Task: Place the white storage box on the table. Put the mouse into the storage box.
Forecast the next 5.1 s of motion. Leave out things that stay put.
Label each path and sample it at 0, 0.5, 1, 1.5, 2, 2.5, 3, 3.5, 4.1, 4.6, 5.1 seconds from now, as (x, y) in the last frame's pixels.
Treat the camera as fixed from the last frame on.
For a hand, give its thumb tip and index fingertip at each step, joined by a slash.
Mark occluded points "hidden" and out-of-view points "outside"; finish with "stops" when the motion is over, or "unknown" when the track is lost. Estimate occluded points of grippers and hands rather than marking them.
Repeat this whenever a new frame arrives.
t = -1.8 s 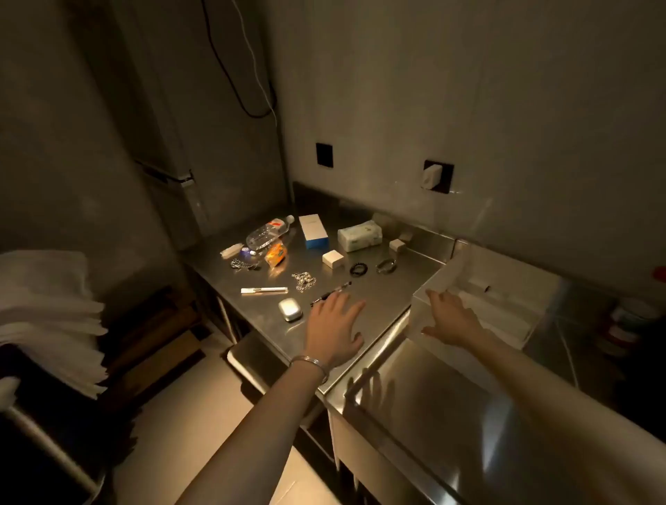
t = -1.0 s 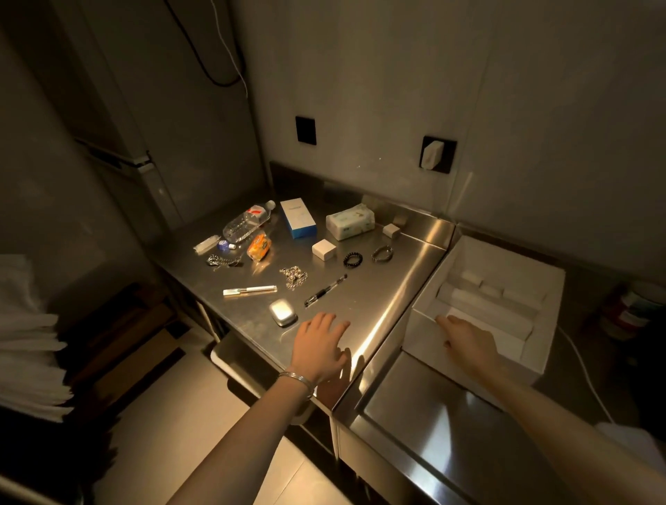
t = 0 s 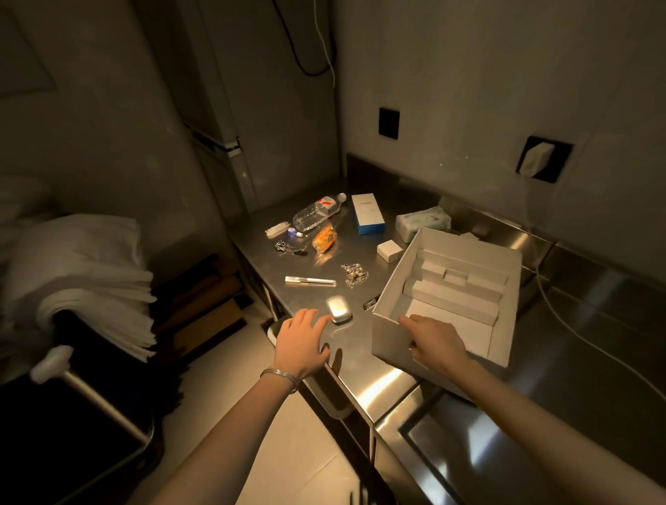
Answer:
white storage box: (450, 304) (439, 291) (437, 288) (428, 300) (419, 303) (421, 298) (399, 302) (375, 322) (316, 320) (320, 307) (324, 312)
silver mouse: (338, 308) (342, 309) (356, 250) (405, 252) (392, 252) (399, 263) (365, 314) stops
larger white charger: (389, 251) (389, 251) (389, 251) (389, 251) (389, 251) (389, 251) (389, 251) (389, 251) (389, 251) (385, 252) (375, 244)
left hand: (330, 341)/(331, 312) (343, 317)/(346, 293) (360, 263)/(363, 237) (401, 270)/(421, 246) (394, 274)/(410, 238) (374, 283)/(388, 265) (354, 272)/(373, 256) (340, 264)/(344, 264) (300, 259)/(300, 271) (303, 261)/(299, 270) (308, 260)/(303, 267)
right hand: (409, 340)/(397, 323) (393, 324)/(393, 318) (384, 312)/(389, 311) (369, 322)/(375, 324) (399, 266)/(409, 263) (407, 281)/(409, 272) (406, 238)/(402, 235) (377, 258)/(388, 259) (346, 278)/(355, 285) (380, 258)/(385, 245) (366, 251)/(376, 231)

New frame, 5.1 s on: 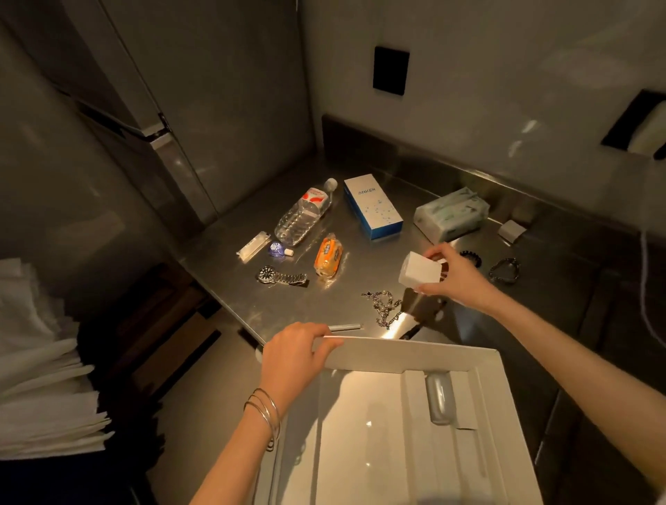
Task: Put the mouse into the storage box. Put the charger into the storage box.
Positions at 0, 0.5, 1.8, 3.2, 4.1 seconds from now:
white storage box: (395, 427) (397, 452) (395, 435) (387, 386) (396, 350)
larger white charger: (419, 272) (460, 443) (446, 408) stops
smaller white charger: (511, 232) (511, 232) (511, 232) (511, 232) (439, 246)
black pen: (416, 329) (416, 329) (345, 306) (391, 268) (385, 271)
black coil hair tie: (470, 259) (470, 259) (470, 259) (470, 259) (444, 267)
metal bracelet: (505, 271) (505, 271) (505, 271) (505, 271) (488, 281)
silver chain necklace: (383, 306) (383, 306) hidden (403, 263) (389, 272)
left hand: (342, 333)/(330, 337) (338, 332)/(329, 339) (338, 340)/(325, 345) (331, 323)/(326, 322) (349, 292)/(338, 307)
right hand: (416, 292)/(422, 256) (462, 450)/(451, 411) (345, 314)/(338, 302) (424, 271)/(417, 264) (443, 264)/(441, 236)

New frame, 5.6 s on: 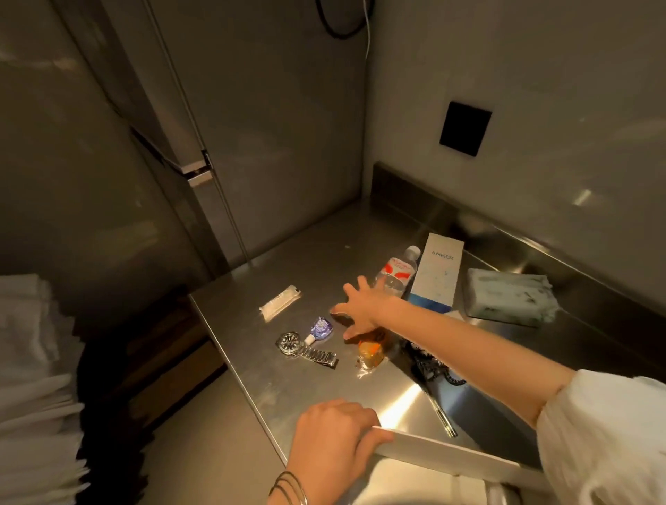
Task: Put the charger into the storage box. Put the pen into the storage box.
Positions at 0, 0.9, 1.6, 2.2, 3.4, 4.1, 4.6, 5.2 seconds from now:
white storage box: (437, 474) outside outside outside outside outside outside outside
smaller white charger: hidden (450, 322) (584, 465) outside outside stops
black pen: (434, 401) (434, 401) (434, 401) (434, 401) (422, 382) (450, 350) (418, 476) outside
orange snack packet: (370, 351) (399, 352) stops
clear water bottle: (394, 277) (390, 292) stops
left hand: (396, 420)/(374, 438) (390, 435)/(379, 411) (393, 412)/(378, 411) (397, 415)/(377, 408) (391, 408)/(382, 408) (384, 412)/(380, 412) (385, 415)/(381, 416) (386, 414)/(379, 410)
right hand: (342, 335)/(331, 307) (445, 336)/(438, 312) (586, 487)/(541, 414) outside (411, 371)/(426, 358) (455, 331)/(450, 337) (407, 492)/(396, 469) (433, 492)/(432, 475)

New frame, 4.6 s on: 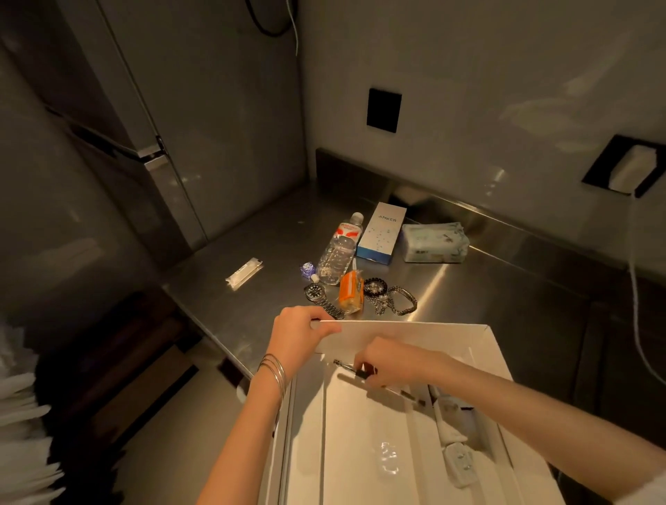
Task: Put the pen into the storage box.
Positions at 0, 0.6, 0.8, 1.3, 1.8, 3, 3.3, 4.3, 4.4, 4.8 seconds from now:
white storage box: (401, 416) (404, 425) (405, 428) (403, 422) (383, 384) (403, 405) (406, 428) stops
black pen: (377, 382) (405, 431) (408, 453) (389, 448) (389, 448) (389, 448) (389, 448) (392, 459) (392, 459) (400, 470)
white pen: (355, 266) (355, 266) (355, 266) (355, 266) (353, 263) (400, 269) (397, 378) (411, 466) stops
right hand: (366, 380)/(357, 371) (387, 384)/(386, 375) (400, 419)/(403, 411) (393, 356)/(389, 360) (359, 271)/(355, 268) (393, 264)/(387, 222) (390, 364)/(375, 356) (396, 417)/(383, 413) (398, 413)/(382, 413) (399, 443)/(389, 445)

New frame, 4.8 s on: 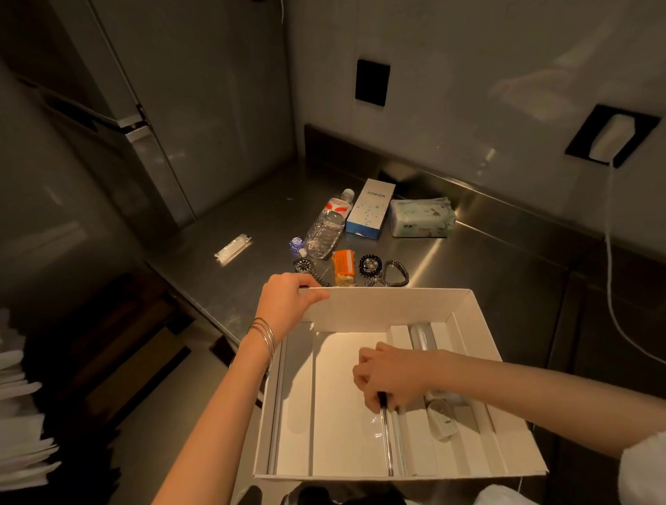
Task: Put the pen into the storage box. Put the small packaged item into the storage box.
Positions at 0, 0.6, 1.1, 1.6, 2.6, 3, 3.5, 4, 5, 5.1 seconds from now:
white storage box: (390, 385) (391, 385) (391, 387) (375, 376) (383, 388) stops
orange snack packet: (343, 268) (343, 268) (343, 268) (341, 268) (440, 361) (465, 439) (467, 445) (472, 443) (457, 455) (458, 455)
right hand: (385, 402)/(376, 405) (384, 420)/(370, 420) (388, 268)/(375, 268) (363, 282)/(331, 261) (458, 368)/(421, 343) (465, 449)/(442, 412) (471, 457)/(461, 416) (482, 444)/(457, 415) (469, 442)/(451, 442) (463, 440)/(450, 440)

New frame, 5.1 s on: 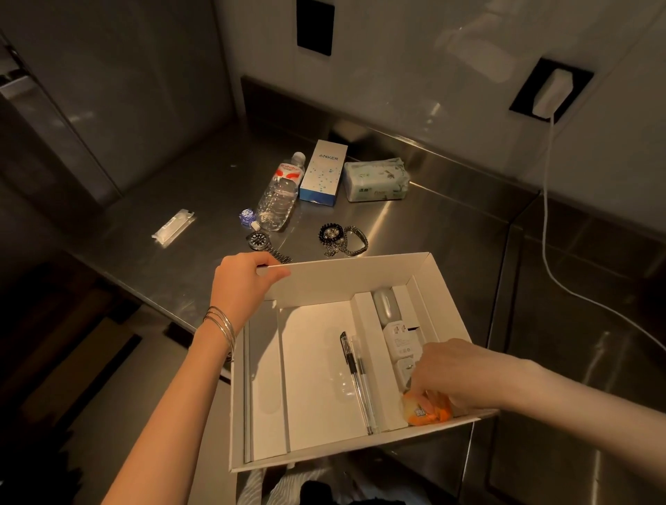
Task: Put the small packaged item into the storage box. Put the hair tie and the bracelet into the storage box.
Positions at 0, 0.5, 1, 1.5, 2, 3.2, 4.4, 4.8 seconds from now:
white storage box: (352, 356) (351, 357) (351, 356) (352, 357) (355, 351) (353, 335) (354, 322) (355, 318)
black coil hair tie: (331, 233) (331, 233) (331, 233) (331, 233) (331, 233) (339, 310) (295, 315) (295, 315)
right hand: (430, 394)/(418, 395) (418, 416)/(401, 385) (396, 405)/(395, 397) (428, 391)/(425, 389) (402, 247)/(390, 243) (346, 290)/(338, 296) (364, 211)/(362, 215) (355, 239)/(361, 234)

